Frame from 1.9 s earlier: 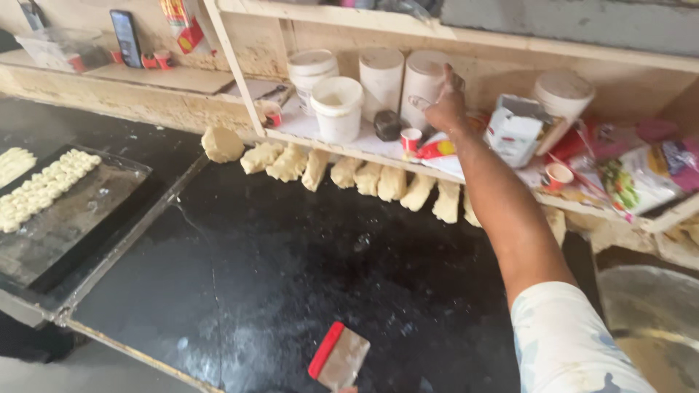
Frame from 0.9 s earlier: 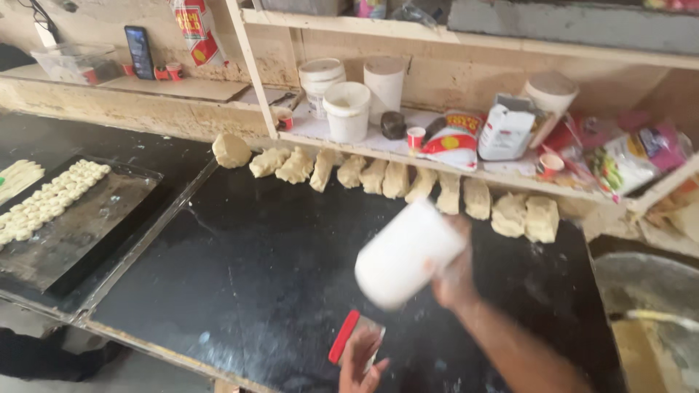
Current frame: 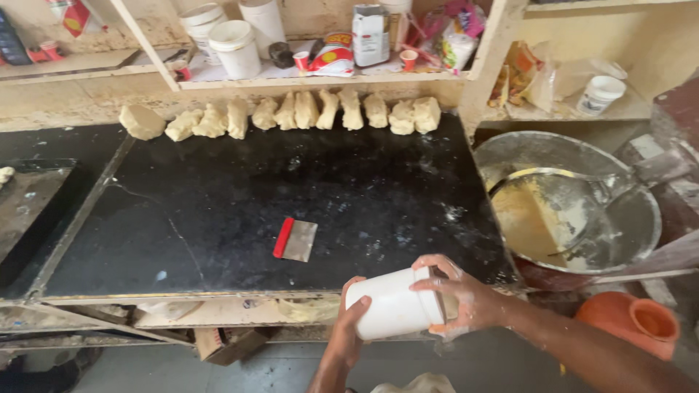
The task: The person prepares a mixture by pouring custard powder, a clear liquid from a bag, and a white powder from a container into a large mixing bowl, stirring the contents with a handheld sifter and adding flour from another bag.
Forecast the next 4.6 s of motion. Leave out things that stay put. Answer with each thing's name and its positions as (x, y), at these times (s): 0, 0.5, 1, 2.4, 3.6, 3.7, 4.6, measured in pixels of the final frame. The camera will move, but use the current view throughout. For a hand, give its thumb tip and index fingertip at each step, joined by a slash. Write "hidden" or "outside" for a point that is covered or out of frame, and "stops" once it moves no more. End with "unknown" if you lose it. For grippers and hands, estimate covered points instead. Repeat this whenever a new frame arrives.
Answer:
white cylindrical powder container: (393, 305) (469, 308) (449, 300) (582, 249) (662, 203) (692, 209) (655, 201)
round white container lid: (430, 296) (491, 296) (508, 244) (463, 260) stops
left hand: (364, 298)/(363, 279) (434, 304)/(428, 282) (406, 291)/(433, 271) (561, 248)/(539, 223) (627, 224)/(619, 216) (664, 239)/(650, 224) (660, 182)/(674, 196)
right hand: (432, 331)/(410, 290) (519, 338)/(499, 283) (527, 277)/(523, 222) (631, 257)/(628, 237) outside outside (621, 172)/(607, 166)

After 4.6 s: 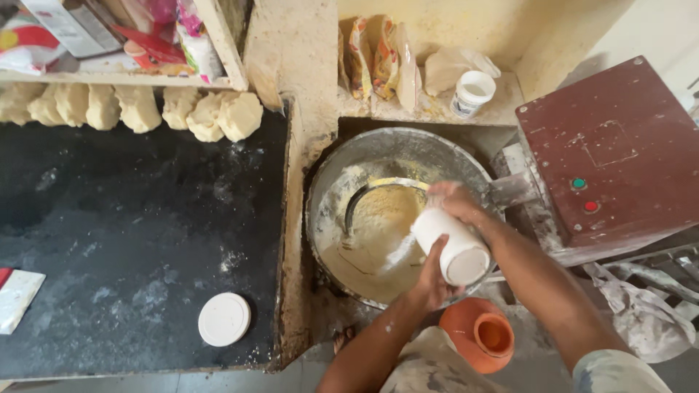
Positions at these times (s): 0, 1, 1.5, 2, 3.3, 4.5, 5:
white cylindrical powder container: (450, 246) (442, 253) (438, 245) (438, 242) (335, 306) (154, 363) (169, 351)
round white container lid: (224, 319) (224, 319) (224, 319) (224, 319) (224, 319) (199, 337) (210, 324)
left hand: (441, 235)/(461, 247) (447, 256)/(435, 253) (434, 242)/(437, 248) (443, 248)/(442, 249) (352, 319)/(302, 284) (186, 379)/(154, 326) (200, 358)/(157, 326)
right hand: (437, 201)/(427, 191) (429, 212)/(437, 204) (437, 204)/(427, 213) (436, 203)/(432, 205) (378, 250)/(367, 235) (183, 378)/(162, 328) (182, 345)/(185, 292)

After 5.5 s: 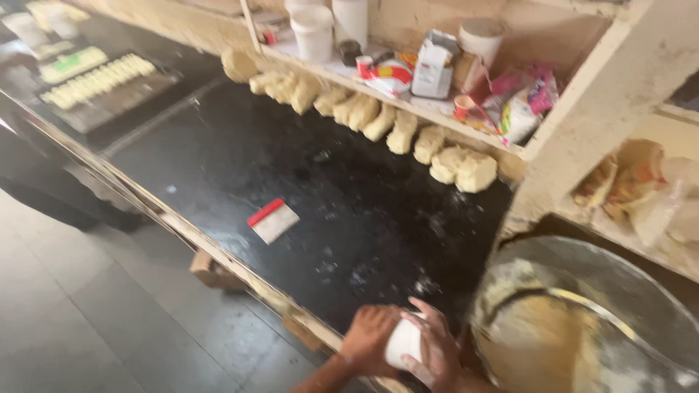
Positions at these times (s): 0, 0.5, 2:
white cylindrical powder container: (400, 342) (322, 234) outside
round white container lid: (416, 341) (321, 216) outside
left hand: (396, 370)/(401, 311) (338, 263)/(297, 206) (374, 47)/(371, 28)
right hand: (401, 354)/(404, 310) (419, 284)/(421, 263) (415, 357)/(432, 351)

